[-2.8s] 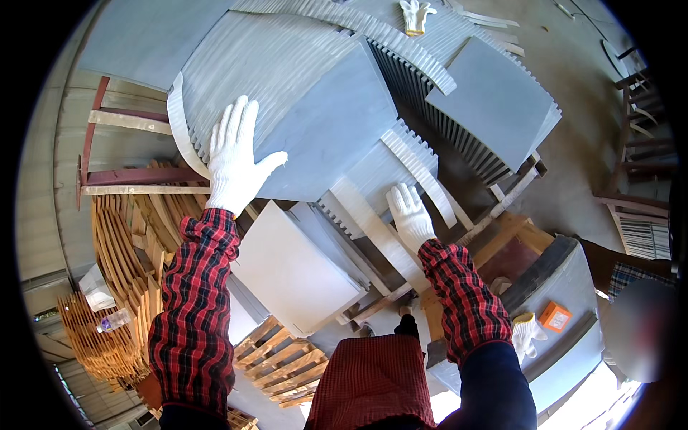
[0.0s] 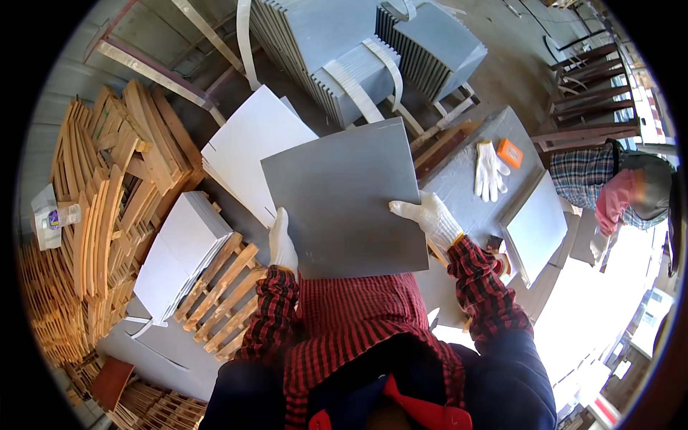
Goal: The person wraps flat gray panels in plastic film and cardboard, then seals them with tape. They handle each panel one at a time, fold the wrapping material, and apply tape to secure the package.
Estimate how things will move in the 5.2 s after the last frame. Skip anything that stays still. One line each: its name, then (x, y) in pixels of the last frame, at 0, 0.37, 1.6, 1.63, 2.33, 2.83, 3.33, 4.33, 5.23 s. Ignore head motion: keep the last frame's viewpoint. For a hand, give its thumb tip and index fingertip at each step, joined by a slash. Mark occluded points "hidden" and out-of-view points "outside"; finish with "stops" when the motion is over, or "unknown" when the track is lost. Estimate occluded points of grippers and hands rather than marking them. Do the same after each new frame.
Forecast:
flat gray square panel: (346, 201) (390, 215) (427, 203) (421, 205) (416, 205) (422, 209) (409, 211) (415, 209) (422, 207)
loose white work glove: (489, 171) (489, 171) (489, 171) (489, 176) (464, 191) (386, 227) (448, 175) (377, 250) (377, 220)
left hand: (279, 210)/(294, 207) (331, 193)/(329, 195) (371, 185)/(358, 189) (373, 185)/(359, 189) (353, 180)/(358, 184) (346, 174)/(359, 182) (366, 177)/(365, 184) (369, 184)/(355, 191) (348, 174)/(365, 196)
right hand: (393, 204)/(394, 201) (428, 222)/(443, 218) (468, 181)/(476, 174) (470, 174)/(477, 167) (438, 200)/(454, 180) (367, 247)/(371, 228) (429, 174)/(438, 161) (363, 261)/(366, 246) (361, 243)/(356, 227)

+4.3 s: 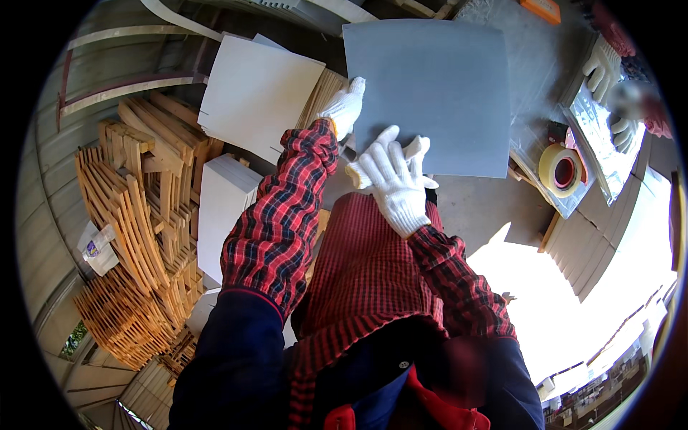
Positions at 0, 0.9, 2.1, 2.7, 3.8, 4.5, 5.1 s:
flat gray square panel: (429, 95) (432, 91) (424, 98) (433, 108) (419, 103) (490, 63) (590, 120)
loose white work glove: (389, 159) (380, 120) (541, 74) (544, 34) stops
left hand: (358, 80)/(354, 96) (324, 78)/(365, 96) (355, 84)/(361, 107) (374, 59)/(369, 63) (353, 76)/(361, 89) outside (568, 57)/(582, 63)
right hand: (375, 179)/(372, 157) (366, 156)/(353, 137) (527, 66)/(534, 49) (473, 79)/(492, 55) (488, 72)/(514, 61) unknown

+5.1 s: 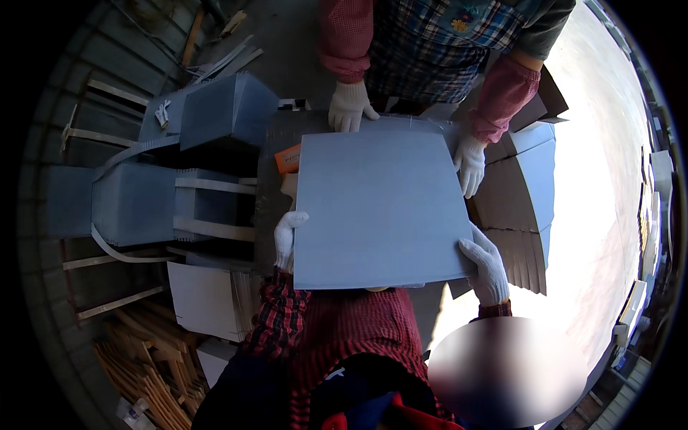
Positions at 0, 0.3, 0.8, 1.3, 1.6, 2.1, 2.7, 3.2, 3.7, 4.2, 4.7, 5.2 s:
flat gray square panel: (382, 210) (402, 186) (403, 182) (401, 183) (403, 181) (404, 180) (401, 177) (403, 177) (364, 159) (332, 202) (336, 194) (344, 164)
tape roll in red dispenser: (375, 268) (375, 268) (375, 268) (375, 268) (375, 268) (349, 269) (309, 233) (304, 239) (305, 251) stops
stack of plastic-wrapped gray panels: (430, 125) hidden hidden hidden hidden hidden hidden hidden (382, 146) (333, 199) (348, 198) (309, 163)
left hand: (298, 219)/(321, 199) (342, 190)/(346, 168) (356, 185)/(340, 159) (361, 228)/(338, 192) (354, 273)/(325, 255) (339, 273)/(323, 266) (337, 207)/(339, 186) (322, 208)/(313, 190) (345, 219)/(343, 213) (363, 173)/(372, 164) (365, 173)/(371, 167) (289, 174)/(288, 156)
right hand: (466, 239)/(460, 216) (471, 207)/(464, 204) (461, 207)/(460, 203) (476, 198)/(479, 191) (451, 255)/(473, 219) (439, 236)/(459, 212) (447, 231)/(450, 212) (452, 204)/(449, 203) (366, 209)/(405, 189) (331, 198)/(373, 177) (407, 221)/(398, 189) (325, 204)/(333, 181)

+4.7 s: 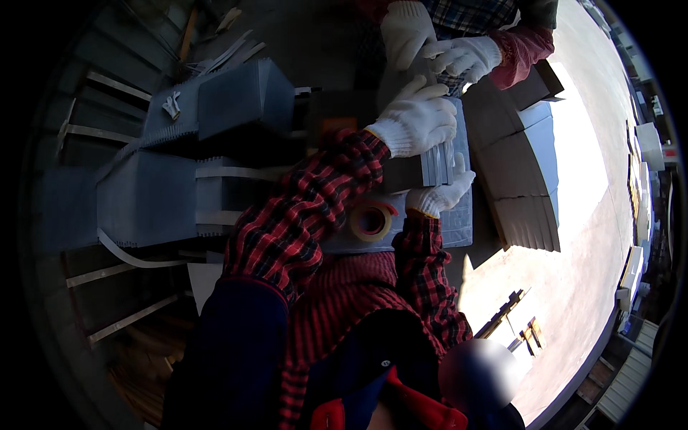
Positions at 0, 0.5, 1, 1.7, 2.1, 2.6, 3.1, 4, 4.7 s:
flat gray square panel: (402, 161) (401, 140) stops
stack of plastic-wrapped gray panels: (434, 156) (419, 144) stops
white cardboard box: (204, 282) (204, 282) (204, 282) (204, 282) (208, 326) (212, 345) (308, 296) (463, 167) (501, 234)
left hand: (449, 134)/(449, 130) (389, 132)/(389, 116) (319, 329)/(318, 326) (284, 335)/(284, 334) (277, 324)/(279, 332) (267, 349)/(280, 341) (253, 349)/(252, 335) (438, 228)/(415, 200) (377, 248)/(379, 227)
right hand: (476, 175)/(458, 153) (420, 160)/(427, 140) (422, 172)/(415, 142) (283, 289)/(275, 265) (267, 282)/(262, 258) (272, 291)/(276, 288) (423, 260)/(417, 242) (582, 211)/(580, 194) (570, 250)/(569, 242)

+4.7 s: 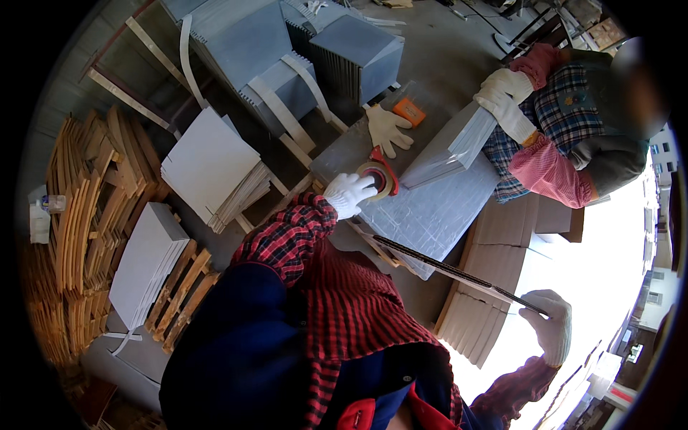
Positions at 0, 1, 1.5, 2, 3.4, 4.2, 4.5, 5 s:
tape roll in red dispenser: (376, 180) (366, 132) hidden hidden (362, 128) stops
white cardboard box: (462, 277) (434, 184) (474, 186) (458, 191) (444, 215) (458, 216) (443, 225) (474, 224)
left hand: (356, 209)/(374, 193) (347, 139)/(358, 137) (422, 147)/(439, 147) (402, 169)/(447, 138) (397, 134)/(376, 135) (382, 210)/(429, 161) (391, 202)/(407, 180) (400, 187)/(403, 162)
right hand: (525, 312)/(527, 304) (496, 279)/(500, 271) (500, 255)/(514, 217) (466, 242)/(497, 219) (501, 234)/(494, 238) (492, 235)/(505, 224) (455, 261)/(474, 248) (505, 271)/(541, 247)

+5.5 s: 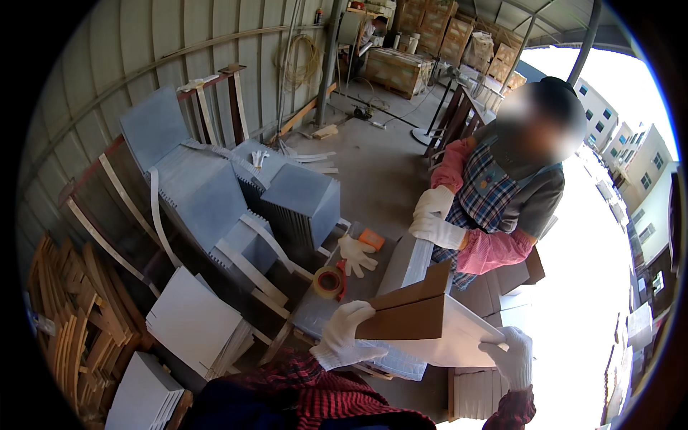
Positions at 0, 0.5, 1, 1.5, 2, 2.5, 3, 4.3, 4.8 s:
white cardboard box: (439, 322) (410, 342) (433, 350) (480, 379) (518, 361) (524, 326) (494, 329) (476, 278) (464, 262)
left hand: (381, 343)/(370, 311) (369, 359)/(377, 340) (418, 334)/(441, 349) (464, 362)/(482, 375) (480, 360)/(495, 372) (458, 283)/(462, 273) (439, 215)/(446, 229) (440, 198)/(443, 201) (431, 201)/(429, 205)
right hand: (482, 347)/(489, 340) (454, 351)/(463, 332) (440, 352)/(459, 326) (515, 404)/(535, 413) (469, 422)/(467, 407) (481, 390)/(481, 384) (410, 372)/(425, 368) (401, 307)/(410, 313) (400, 285)/(414, 290)

